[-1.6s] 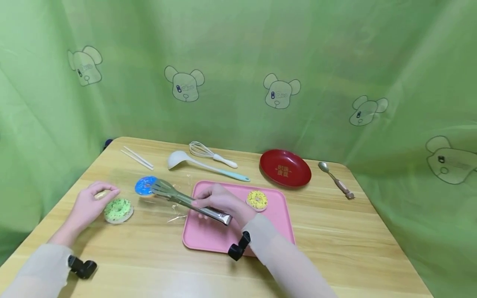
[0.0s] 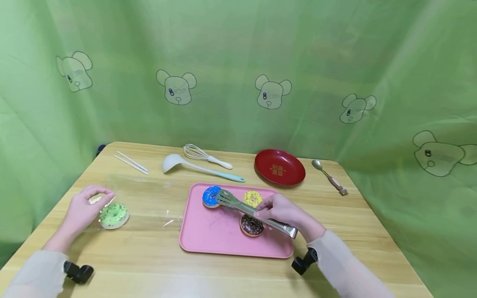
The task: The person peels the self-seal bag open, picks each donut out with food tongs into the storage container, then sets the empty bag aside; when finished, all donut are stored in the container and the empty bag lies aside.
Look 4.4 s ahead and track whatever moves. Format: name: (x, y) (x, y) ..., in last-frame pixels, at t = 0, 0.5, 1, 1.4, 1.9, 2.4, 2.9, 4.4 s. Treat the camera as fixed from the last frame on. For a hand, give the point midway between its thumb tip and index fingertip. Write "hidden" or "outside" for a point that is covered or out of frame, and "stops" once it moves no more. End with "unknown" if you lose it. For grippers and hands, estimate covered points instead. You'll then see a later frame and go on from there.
metal food tongs: (254, 213) (260, 211) (240, 205) (215, 210) (196, 207) (176, 214) (165, 210) (177, 212)
green frosted donut: (113, 216) (113, 216) (113, 216) (113, 216) (113, 216) (113, 216) (113, 216) (132, 203)
right hand: (266, 213) (270, 212) (252, 205) (228, 209) (211, 208) (193, 213) (181, 210) (192, 213)

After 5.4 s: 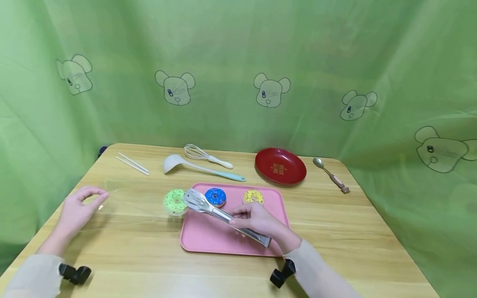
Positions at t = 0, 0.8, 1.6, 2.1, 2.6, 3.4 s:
metal food tongs: (225, 218) (254, 243) (259, 241) (296, 228) (339, 226) (355, 226)
green frosted donut: (177, 203) (205, 226) stops
right hand: (239, 217) (267, 243) (272, 240) (307, 227) (350, 225) (366, 224)

